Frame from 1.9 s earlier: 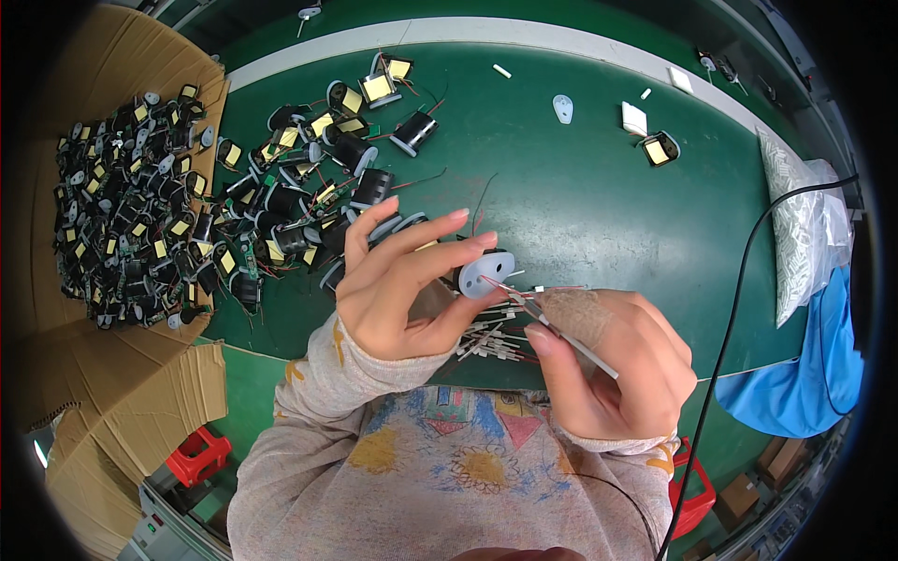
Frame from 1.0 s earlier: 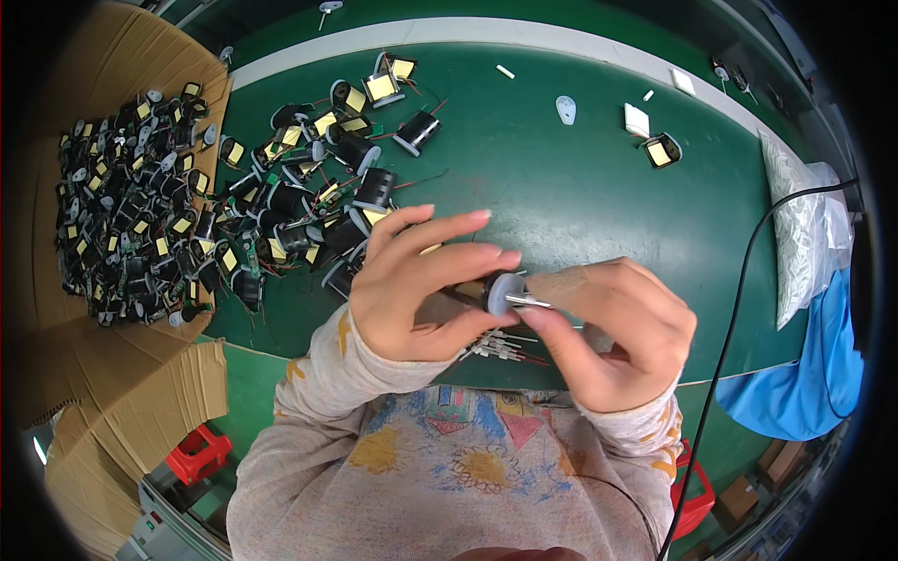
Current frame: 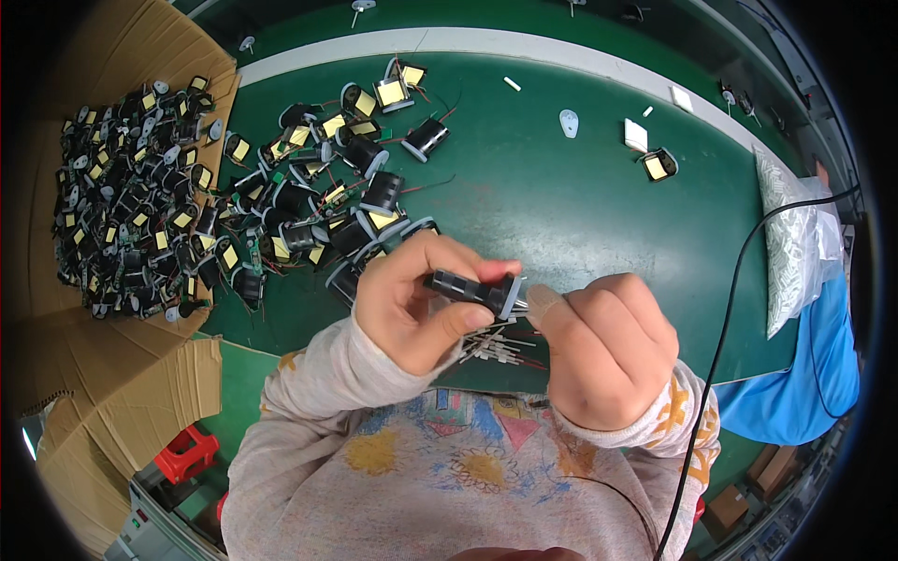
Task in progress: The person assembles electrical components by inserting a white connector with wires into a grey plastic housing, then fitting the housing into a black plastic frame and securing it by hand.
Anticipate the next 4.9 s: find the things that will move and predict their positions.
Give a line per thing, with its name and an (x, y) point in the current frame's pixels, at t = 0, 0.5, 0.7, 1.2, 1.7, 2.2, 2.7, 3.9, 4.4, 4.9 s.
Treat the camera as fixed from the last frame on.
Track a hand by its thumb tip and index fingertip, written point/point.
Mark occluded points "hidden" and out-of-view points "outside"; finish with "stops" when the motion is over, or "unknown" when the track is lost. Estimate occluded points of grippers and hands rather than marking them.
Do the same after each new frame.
black frame with grey cap: (480, 293) (494, 312) (504, 317) (541, 324) (504, 1) hidden hidden (511, 24) stops
white connector with wires: (522, 302) hidden hidden hidden (520, 5) hidden hidden (537, 28) stops
black frame with grey cap: (425, 137) (425, 137) (425, 137) (425, 137) (425, 137) (428, 157) (433, 187) (498, 328) stops
white connector with wires: hidden hidden hidden hidden hidden hidden hidden (570, 301) (557, 299) (596, 292)
left hand: (492, 313)/(478, 284) (502, 324)/(485, 294) (515, 327)/(500, 302) (555, 344)/(554, 352) (497, 1)/outside (414, 139)/(436, 132) (461, 225)/(451, 164) (497, 387)/(519, 318) (482, 377)/(513, 316) (489, 377)/(513, 313)
right hand: (571, 357)/(544, 293) (572, 328)/(552, 279) (561, 333)/(545, 305) (559, 299)/(564, 277) (645, 227)/(664, 188) (615, 239)/(620, 206) (513, 299)/(508, 275) (550, 301)/(571, 282) (533, 308)/(545, 285) (554, 310)/(579, 280)

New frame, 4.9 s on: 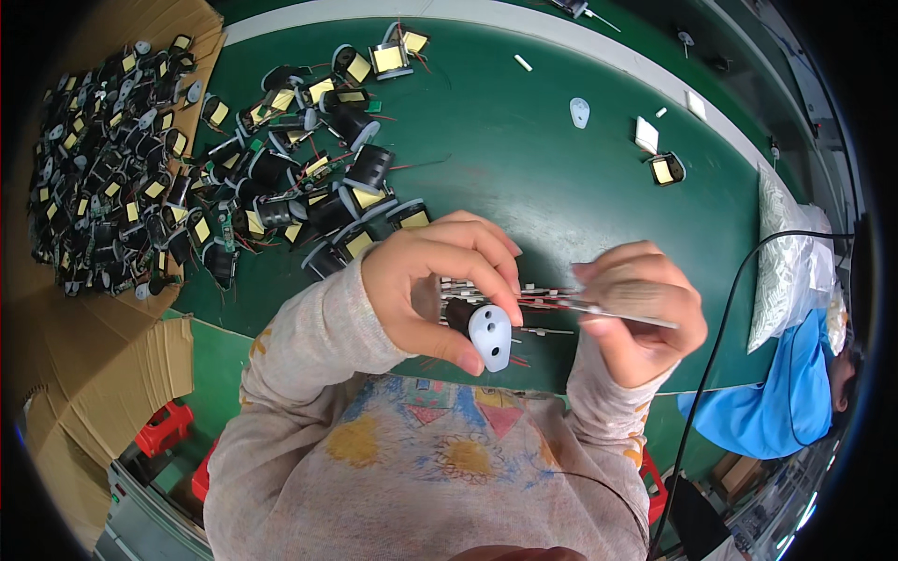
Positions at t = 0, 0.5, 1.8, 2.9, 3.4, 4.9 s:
black frame with grey cap: (484, 332) (496, 286) (480, 344) (488, 285) (483, 284) (475, 284)
white connector with wires: (600, 310) (590, 336) (547, 328) (604, 340) (560, 345) (528, 298)
left hand: (476, 386)/(506, 319) (505, 320)/(504, 264) (473, 400)/(506, 334) (501, 326)/(495, 261) (497, 306)/(488, 261) (490, 313)/(484, 260)
right hand: (553, 324)/(584, 296) (551, 337)/(596, 324) (531, 342)/(543, 316) (568, 339)/(611, 328) (524, 345)/(561, 340) (531, 308)/(546, 296)

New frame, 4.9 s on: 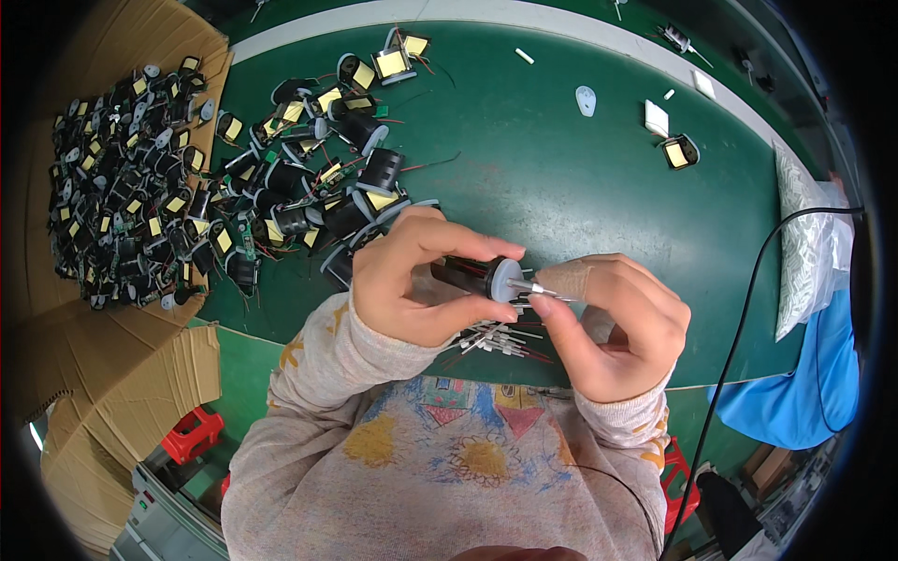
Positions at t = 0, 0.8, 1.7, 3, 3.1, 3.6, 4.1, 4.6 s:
black frame with grey cap: (481, 276) (496, 295) (533, 46) outside stops
white connector with wires: (539, 289) (534, 297) (580, 49) hidden hidden hidden hidden hidden
black frame with grey cap: (393, 63) (393, 63) hidden (433, 177) (435, 188) (491, 314) (511, 290) (508, 297)
white connector with wires: hidden hidden hidden (496, 266) (503, 262) (550, 277) (565, 243) (567, 257)
left hand: (505, 307)/(493, 254) (503, 310)/(487, 291) (545, 61)/(531, 44) (452, 216)/(445, 148) (450, 225)/(442, 154) (491, 348)/(516, 307) (513, 314)/(528, 272) (500, 332)/(528, 289)
right hand: (544, 299)/(556, 286) (577, 334)/(551, 277) (647, 154)/(656, 114) (539, 263)/(539, 256) (549, 261)/(548, 255) (609, 311)/(601, 271) (555, 253)/(553, 228) (544, 269)/(545, 254)

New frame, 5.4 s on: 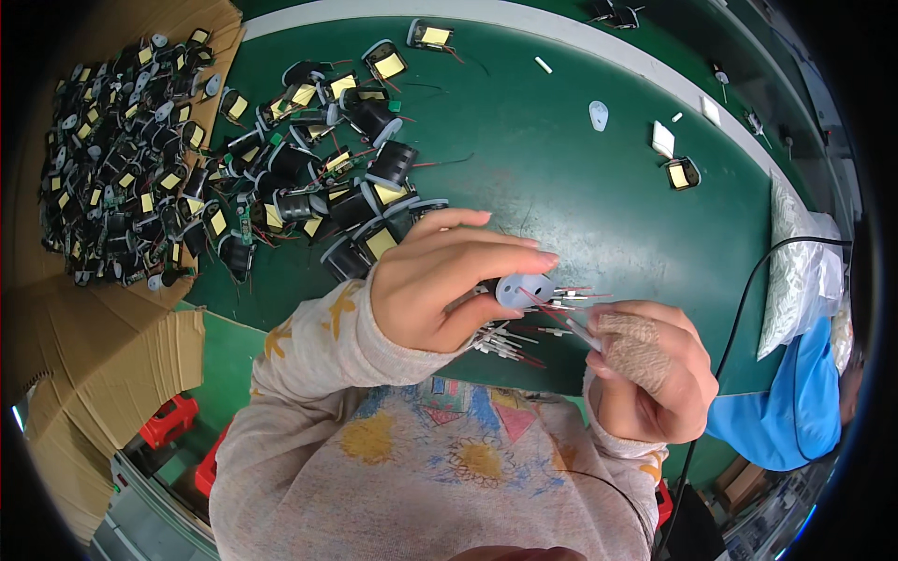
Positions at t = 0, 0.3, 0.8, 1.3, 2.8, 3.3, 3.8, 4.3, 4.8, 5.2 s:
black frame with grey cap: (521, 290) (518, 290) (516, 289) (512, 289) (498, 280) (521, 256) (567, 2) (556, 5) stops
white connector with wires: (586, 337) (568, 338) (563, 332) (558, 336) (537, 279) (577, 259) (608, 2) (582, 42) hidden hidden
black frame with grey cap: (432, 35) (432, 35) (432, 35) (432, 35) (432, 35) (432, 35) (424, 40) (420, 43) outside (398, 130)
left hand: (514, 294)/(534, 264) (498, 281)/(529, 263) (503, 287)/(518, 262) (504, 296)/(516, 259) (505, 290)/(492, 266) (528, 258)/(516, 240) (560, 21)/(554, 8) (392, 27)/(430, 26) outside (429, 170)/(408, 95)
right hand: (581, 363)/(602, 336) (590, 375)/(589, 347) (576, 350)/(586, 351) (559, 383)/(576, 358) (562, 297)/(551, 274) (574, 253)/(586, 252) (647, 207)/(656, 172) (630, 213)/(642, 175) (558, 15)/outside (568, 204)/(566, 180)

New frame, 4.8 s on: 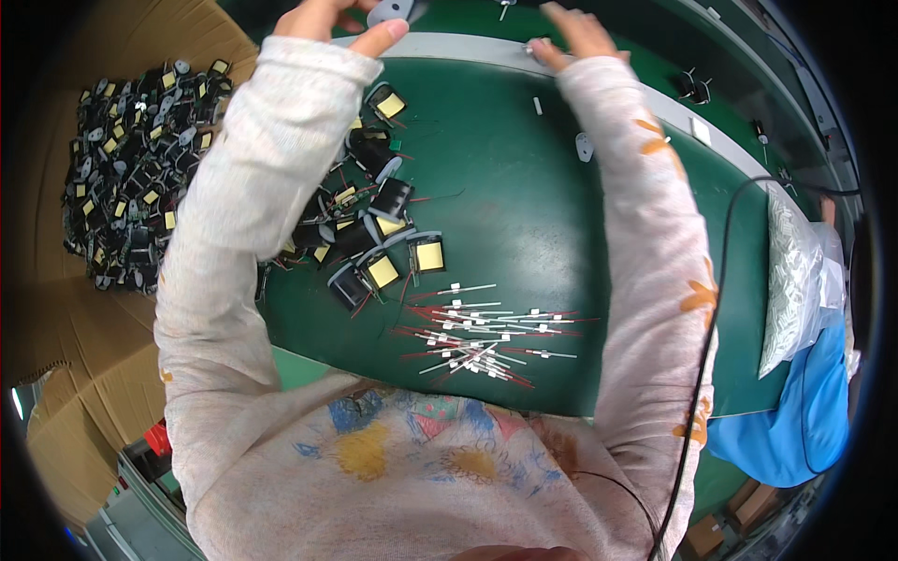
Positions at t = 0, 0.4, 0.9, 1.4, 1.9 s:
black frame with grey cap: (530, 40) (530, 40) (530, 40) (560, 34) (491, 47)
white connector with wires: hidden hidden hidden (578, 32) (516, 45)
black frame with grey cap: (393, 11) (381, 179) (408, 199) (399, 184) (384, 195)
left hand: (408, 37)/outside (406, 208)/(386, 145) (437, 214)/(434, 170) (435, 197)/(431, 157) (419, 209)/(387, 163)
right hand: (539, 47)/(556, 9) (551, 229)/(548, 208) (529, 91)/(546, 46) (506, 55)/(515, 30) (503, 286)/(490, 267)

